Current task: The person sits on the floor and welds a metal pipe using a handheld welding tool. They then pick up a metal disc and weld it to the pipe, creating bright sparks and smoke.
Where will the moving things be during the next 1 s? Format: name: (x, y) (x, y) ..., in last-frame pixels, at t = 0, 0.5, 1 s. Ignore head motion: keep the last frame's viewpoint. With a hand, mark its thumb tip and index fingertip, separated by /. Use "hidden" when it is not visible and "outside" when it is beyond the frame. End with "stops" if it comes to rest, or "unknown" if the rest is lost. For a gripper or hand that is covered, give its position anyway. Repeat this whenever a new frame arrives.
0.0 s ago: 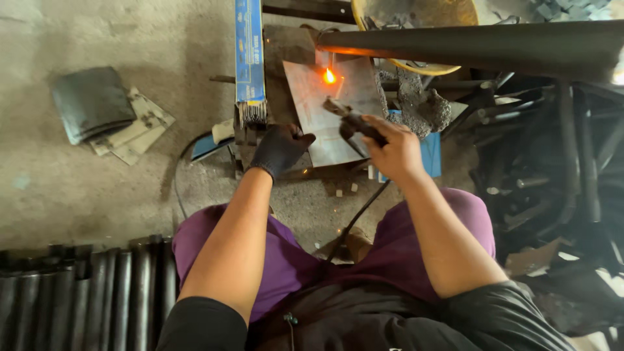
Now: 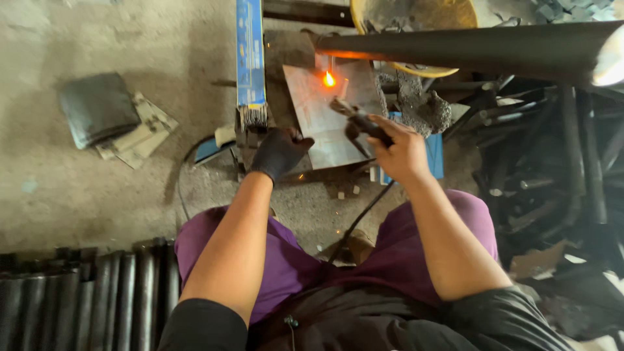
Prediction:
dark metal pipe with attached shovel-like plate: (390, 52) (382, 34) (312, 64)
welding electrode holder with black cable: (364, 123) (459, 105) (518, 91)
left hand: (312, 139)/(298, 143) (414, 54)/(427, 16) outside
right hand: (372, 138)/(374, 114) (476, 105)/(460, 100) (478, 116)/(534, 93)

